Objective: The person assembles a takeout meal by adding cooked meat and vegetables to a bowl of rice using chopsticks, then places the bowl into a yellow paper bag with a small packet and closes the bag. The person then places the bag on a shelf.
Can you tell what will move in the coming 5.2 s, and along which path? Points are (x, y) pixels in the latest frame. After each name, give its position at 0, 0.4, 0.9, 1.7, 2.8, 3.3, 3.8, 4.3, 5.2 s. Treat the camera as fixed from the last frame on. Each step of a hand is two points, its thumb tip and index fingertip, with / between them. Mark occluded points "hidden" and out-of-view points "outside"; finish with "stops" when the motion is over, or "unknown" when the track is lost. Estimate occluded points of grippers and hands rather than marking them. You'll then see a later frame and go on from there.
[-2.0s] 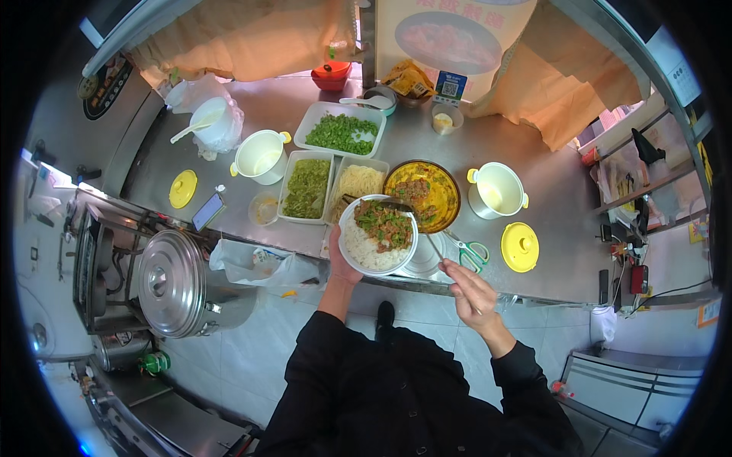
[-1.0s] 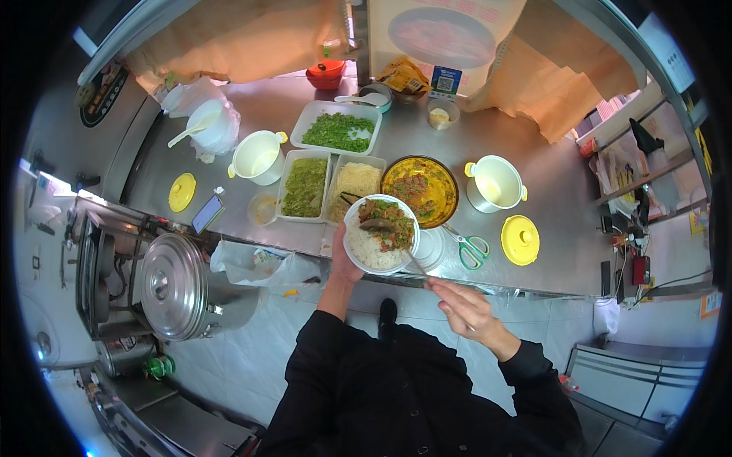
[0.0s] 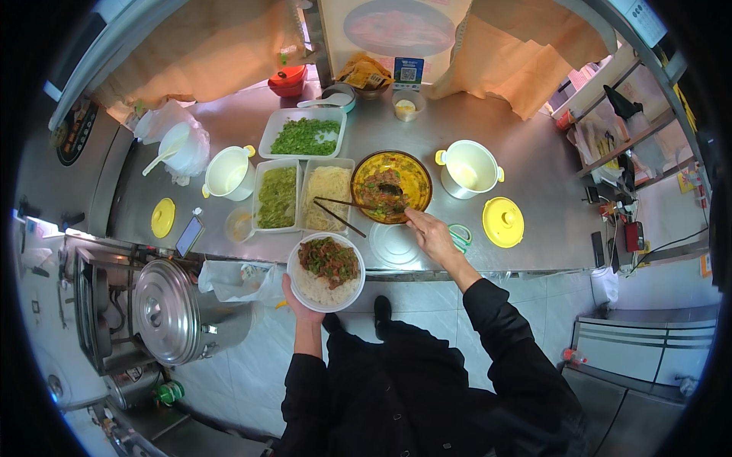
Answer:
white takeout bowl of rice: (326, 272) (327, 268) (339, 242) (343, 238) (274, 304) (278, 296) (293, 285) (290, 270) (291, 241)
metal ladle: (401, 202) (411, 198) (429, 196) (428, 195) (415, 207) stops
pair of dark chopsticks: (343, 211) (343, 211) (343, 211) (343, 211) (319, 207) (290, 194) (304, 201) (311, 221) (321, 221)
left hand: (284, 275)/(306, 255) (286, 269)/(308, 250) (296, 243)/(320, 225) (298, 241)/(323, 221) (239, 315)/(255, 291) (242, 299)/(263, 282) (263, 289)/(282, 275) (262, 275)/(278, 261) (259, 243)/(277, 231)
right hand: (409, 224)/(409, 211) (431, 197)/(421, 201) (469, 211)/(460, 200) (473, 214)/(461, 207) (366, 215)/(379, 216) (336, 185)/(336, 185) (344, 202)/(347, 196) (360, 219)/(359, 215) (390, 217)/(380, 217)

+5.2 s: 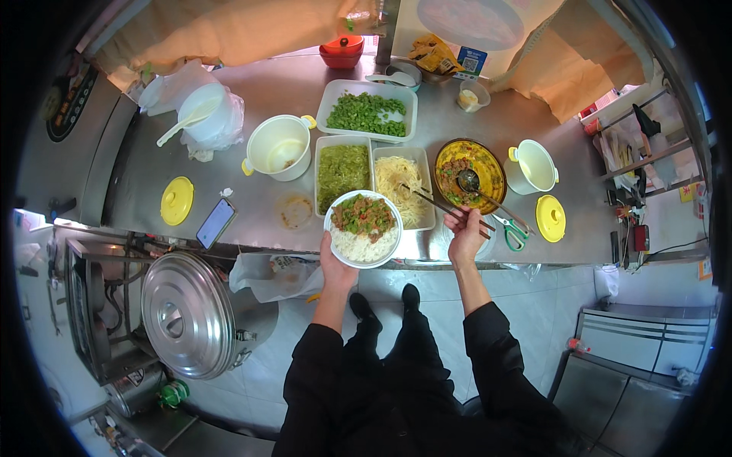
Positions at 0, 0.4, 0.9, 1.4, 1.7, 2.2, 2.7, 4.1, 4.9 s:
pair of dark chopsticks: (451, 211) (446, 233) (433, 237) (420, 239) (432, 228) (429, 229) (432, 227) (452, 220) (416, 262)
right hand: (478, 209)/(465, 207) (481, 218)/(462, 221) (455, 215)/(441, 225) (438, 217)/(426, 228) (457, 205)/(444, 213) (461, 207)/(445, 215) (458, 200)/(446, 210) (470, 217)/(457, 215) (449, 250)/(433, 253)

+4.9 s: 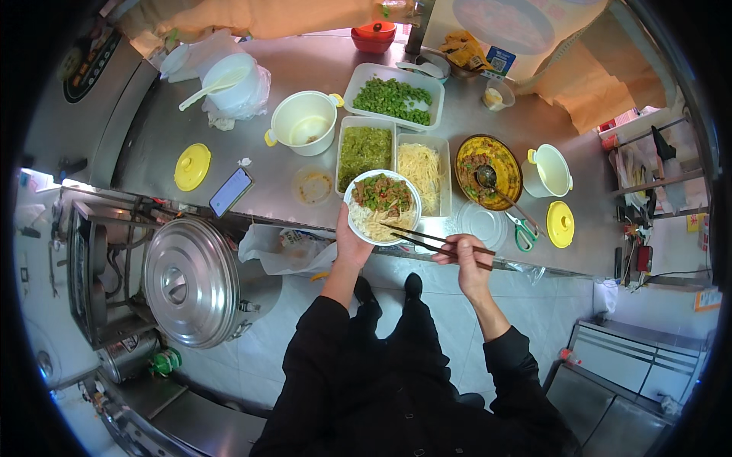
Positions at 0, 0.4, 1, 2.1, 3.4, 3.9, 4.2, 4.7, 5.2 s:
white takeout bowl of rice: (382, 208) (383, 208) (382, 208) (330, 266) (353, 201) stops
pair of dark chopsticks: (438, 244) (454, 250) (457, 243) (411, 148) (398, 221) (389, 232) (390, 240) (394, 234) (399, 231)
left hand: (344, 202)/(364, 191) (344, 203)/(364, 192) (345, 204)/(364, 193) (291, 270)/(309, 253) (310, 214)/(335, 196) unknown
right hand: (464, 240)/(448, 241) (480, 250)/(466, 243) (480, 240)/(466, 236) (422, 139)/(412, 143) (428, 213)/(413, 216) (421, 236)/(408, 231) (414, 244)/(401, 242) (418, 239)/(406, 235) (440, 232)/(424, 229)

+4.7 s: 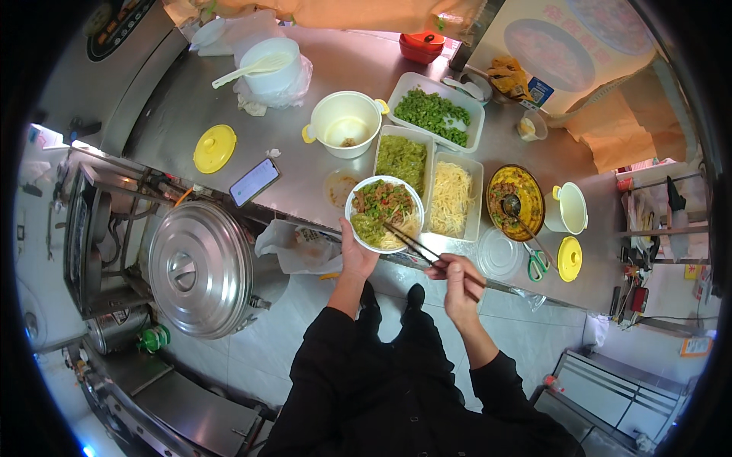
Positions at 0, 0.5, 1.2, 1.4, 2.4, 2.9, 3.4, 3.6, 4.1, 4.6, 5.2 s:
white takeout bowl of rice: (384, 215) (382, 216) (403, 296) (420, 305) (497, 277) (501, 276) (503, 276) (501, 271) (487, 286) (549, 323) (589, 315)
pair of dark chopsticks: (433, 258) (436, 254) (472, 233) stops
clear plastic lid: (500, 254) (500, 254) (500, 254) (504, 254) (509, 267) (500, 267) (501, 272) (499, 268) (486, 285) (548, 321) (589, 314)
left hand: (340, 219)/(365, 205) (341, 216)/(364, 204) (355, 282)/(385, 272) (374, 292)/(402, 284) (453, 271)/(471, 262) (456, 282)/(470, 269) (471, 277)/(468, 271) (467, 274)/(461, 269) (459, 278)/(457, 273) (535, 289)/(535, 293) (579, 292)/(578, 293)
right hand: (453, 264)/(440, 258) (472, 259)/(455, 254) (464, 279)/(480, 263) (498, 284)/(501, 272) (524, 269)/(518, 267) (519, 261)/(517, 257) (516, 266)/(515, 263) (516, 266)/(514, 263) (499, 257)/(487, 260) (560, 315)/(547, 308) (599, 309)/(587, 304)

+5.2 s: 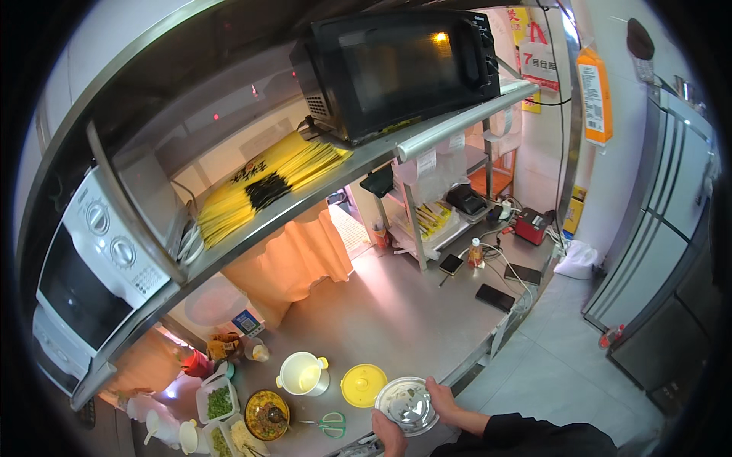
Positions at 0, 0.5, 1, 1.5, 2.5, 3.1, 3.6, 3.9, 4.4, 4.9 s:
white takeout bowl of rice: (407, 407) (439, 354) (435, 348) (435, 348) (435, 348) (451, 340) (445, 365) (437, 360) (440, 354) (420, 347)
clear plastic lid: (407, 406) (439, 353) (435, 347) (435, 347) (435, 347) (451, 339) (446, 367) (437, 360) (440, 354) (420, 346)
yellow takeout bag with black handles: hidden hidden (270, 182) (335, 289) (417, 382) (412, 365) (427, 341) (426, 340) (431, 348) (416, 344)
left hand: (370, 409)/(385, 403) (238, 186)/(240, 171) (243, 190)/(239, 186) (348, 334)/(333, 326) (389, 385)/(389, 384) (400, 362)/(392, 366) (434, 378)/(426, 361) (439, 378)/(434, 368) (443, 369)/(440, 377) (392, 337)/(390, 341)
right hand: (426, 380)/(417, 389) (450, 325)/(447, 338) (459, 348)/(459, 347) (425, 368)/(420, 358) (448, 373)/(445, 372) (461, 338)/(463, 347) (453, 354)/(451, 360) (447, 345)/(443, 351) (450, 353)/(455, 348) (440, 341)/(442, 348)

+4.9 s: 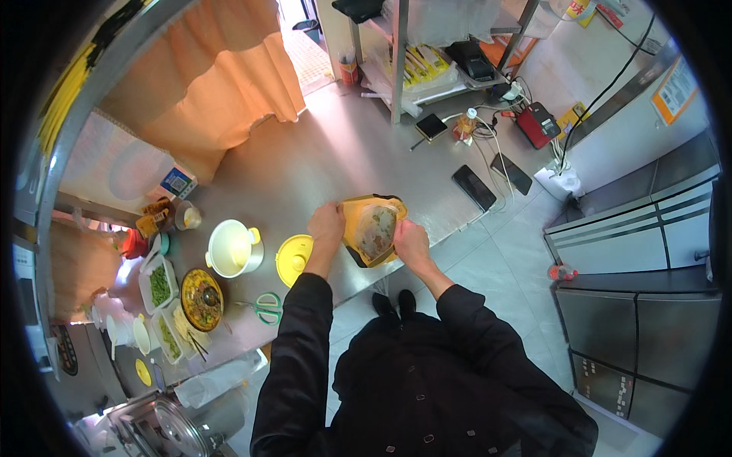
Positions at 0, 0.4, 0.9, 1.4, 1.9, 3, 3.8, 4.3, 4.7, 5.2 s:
yellow takeout bag with black handles: (372, 230) (380, 220) (380, 221) (380, 221) (380, 221) (380, 221) (383, 228) (387, 228) (378, 227) (384, 228)
yellow utensil packet: hidden hidden hidden (418, 69) (445, 128) (421, 224) (387, 226) (387, 226) (387, 226) hidden
left hand: (343, 208)/(340, 212) (344, 215)/(339, 221) (331, 239)/(317, 235) (370, 322)/(367, 320) (340, 244)/(336, 240) (422, 225)/(423, 234) (358, 242)/(354, 257) (367, 225)/(368, 236) (368, 214)/(377, 213) (366, 231)/(360, 238)
right hand: (402, 227)/(402, 234) (415, 206)/(417, 212) (427, 90)/(426, 93) (416, 56)/(421, 55) (452, 129)/(446, 138) (409, 212)/(411, 215) (377, 198)/(371, 181) (378, 213)/(387, 211) (390, 205)/(390, 207) (380, 234)/(361, 223)

